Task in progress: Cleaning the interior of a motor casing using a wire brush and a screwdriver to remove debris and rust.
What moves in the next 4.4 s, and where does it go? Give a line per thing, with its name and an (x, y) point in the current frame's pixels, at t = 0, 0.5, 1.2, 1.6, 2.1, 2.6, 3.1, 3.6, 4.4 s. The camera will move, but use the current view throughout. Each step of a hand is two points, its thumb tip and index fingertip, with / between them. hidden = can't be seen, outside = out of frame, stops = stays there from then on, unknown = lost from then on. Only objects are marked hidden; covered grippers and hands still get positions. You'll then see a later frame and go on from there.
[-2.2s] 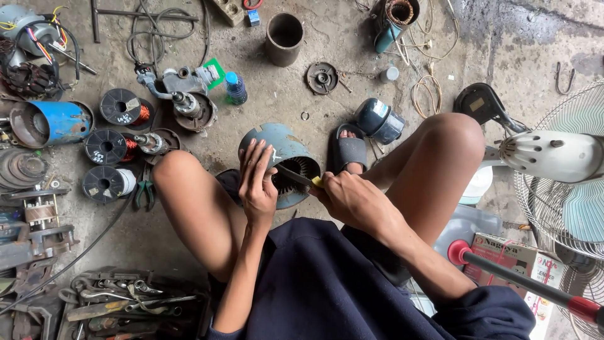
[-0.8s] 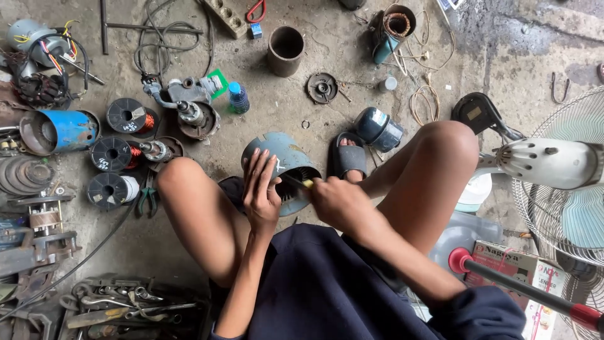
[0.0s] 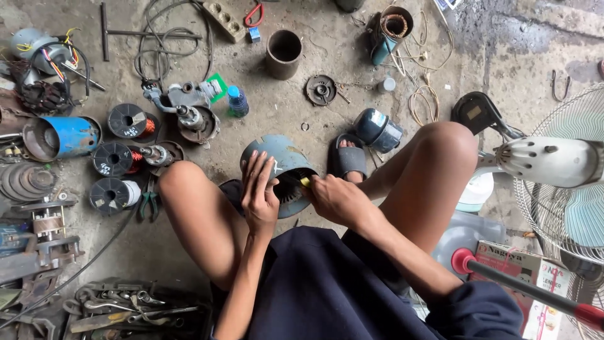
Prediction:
grey-blue motor casing: (281, 173) (280, 174) (281, 173) (281, 172) (284, 174) (283, 176) (286, 189) (286, 185) (285, 182)
yellow-handled wire brush: (300, 180) (303, 180) (299, 181) (297, 181) (295, 188) (298, 189) (314, 202) (301, 185) (324, 208)
right hand: (311, 192)/(316, 187) (330, 187)/(334, 183) (311, 192)/(317, 183) (306, 195)/(316, 189) (317, 207)/(319, 191) (315, 211)/(317, 192) (341, 216)/(340, 205) (307, 199)/(318, 199) (355, 225)/(353, 229)

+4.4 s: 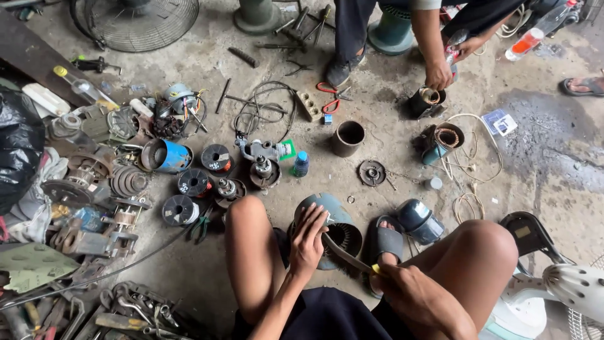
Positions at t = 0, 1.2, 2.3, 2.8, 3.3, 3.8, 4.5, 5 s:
grey-blue motor casing: (329, 229) (326, 225) (326, 216) stops
yellow-handled wire brush: (359, 262) (357, 249) (337, 244) (334, 234) (346, 239) (336, 233) (342, 235) (336, 234)
right hand: (384, 284)/(383, 289) (379, 268)/(384, 267) (355, 261)/(361, 258) (339, 243)/(346, 238) (369, 255)/(376, 252) (344, 248)/(352, 242) (356, 252)/(361, 244) (348, 250)/(354, 247)

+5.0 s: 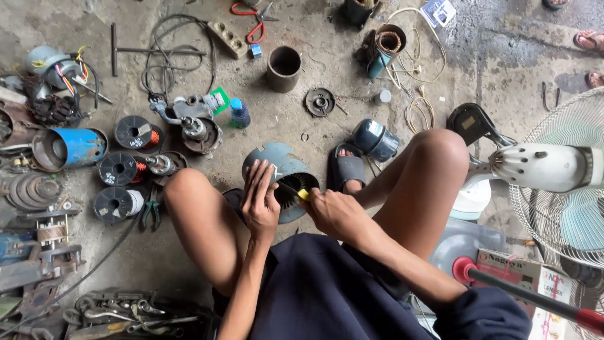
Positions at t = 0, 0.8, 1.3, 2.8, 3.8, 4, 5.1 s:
yellow-handled wire brush: (296, 192) (298, 193) (292, 192) (301, 191) (304, 181) (297, 183) (303, 212)
left hand: (276, 182)/(274, 164) (279, 184)/(274, 166) (277, 183)/(274, 166) (277, 178)/(274, 160) (274, 170)/(270, 155) (275, 172)/(273, 158) (287, 185)/(285, 174)
right hand: (313, 206)/(319, 200) (317, 203)/(320, 194) (303, 204)/(309, 198) (317, 204)/(329, 198) (321, 195)/(324, 179) (309, 191)/(318, 189) (310, 230)/(314, 219)

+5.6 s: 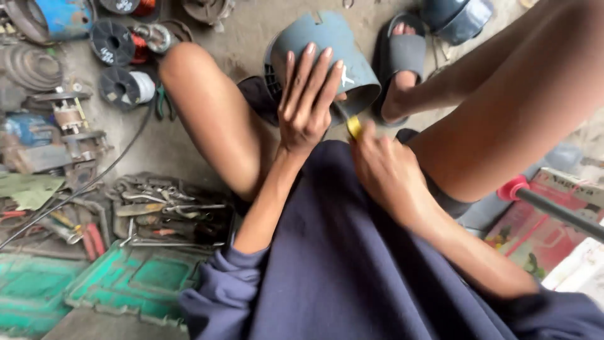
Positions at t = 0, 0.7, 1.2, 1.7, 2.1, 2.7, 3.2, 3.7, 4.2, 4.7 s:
grey-blue motor casing: (324, 68) (330, 62) (307, 53) (308, 49) (300, 53) stops
yellow-handled wire brush: (350, 122) (410, 126) (391, 24) (374, 18) (355, 27) (359, 26) (356, 28) (352, 27) stops
left hand: (342, 79)/(341, 63) (338, 51)/(336, 28) (279, 38)/(282, 15) (294, 48)/(286, 20) (296, 89)/(251, 71) (304, 89)/(289, 86) (303, 93)/(290, 90) (327, 140)/(320, 129) (338, 114)/(296, 82) (325, 109)/(298, 80)
right hand: (359, 143)/(368, 123) (449, 168)/(461, 171) (335, 72)/outside (351, 52)/(369, 23) (353, 59)/(365, 36) (347, 63)/(359, 43) (345, 66)/(359, 44) (348, 64)/(358, 45) (355, 68)/(367, 42) (356, 74)/(367, 45)

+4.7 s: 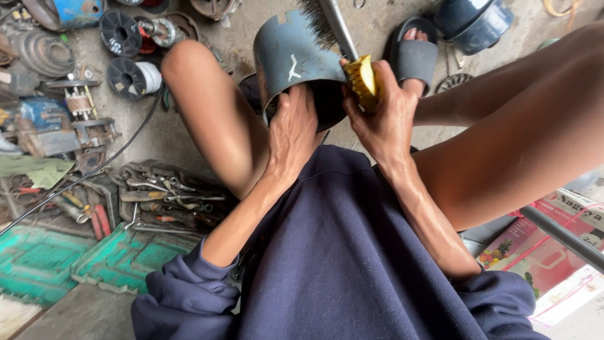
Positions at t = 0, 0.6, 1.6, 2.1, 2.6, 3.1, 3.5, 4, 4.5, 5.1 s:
yellow-handled wire brush: (347, 49) (337, 27) (336, 30) (338, 30) (348, 34) (357, 38) (361, 39) (364, 37) (360, 34) (346, 24)
left hand: (324, 122)/(299, 93) (332, 126)/(309, 99) (328, 130)/(313, 93) (328, 131)/(315, 92) (327, 142)/(304, 145) (214, 102)/(233, 141) (244, 102)/(242, 109) (244, 104)/(255, 113) (353, 134)/(327, 80) (346, 135)/(327, 79)
right hand: (351, 95)/(363, 71) (345, 94)/(360, 75) (344, 92)/(361, 78) (345, 93)/(362, 78) (348, 94)/(364, 74) (343, 84)/(361, 71) (345, 86)/(367, 71) stops

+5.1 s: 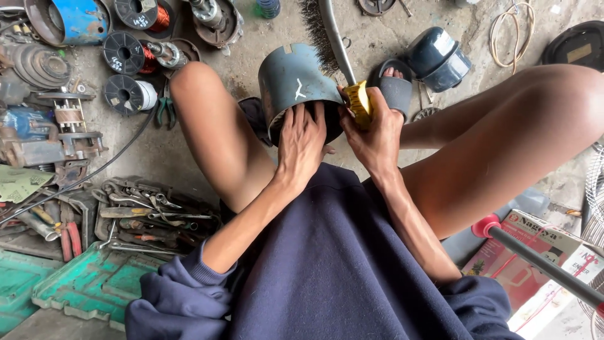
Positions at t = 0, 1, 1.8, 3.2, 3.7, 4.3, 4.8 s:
left hand: (333, 156)/(318, 104) (335, 155)/(315, 115) (338, 155)/(317, 115) (333, 155)/(318, 113) (331, 152)/(317, 107) (330, 154)/(317, 113) (320, 160)/(309, 121)

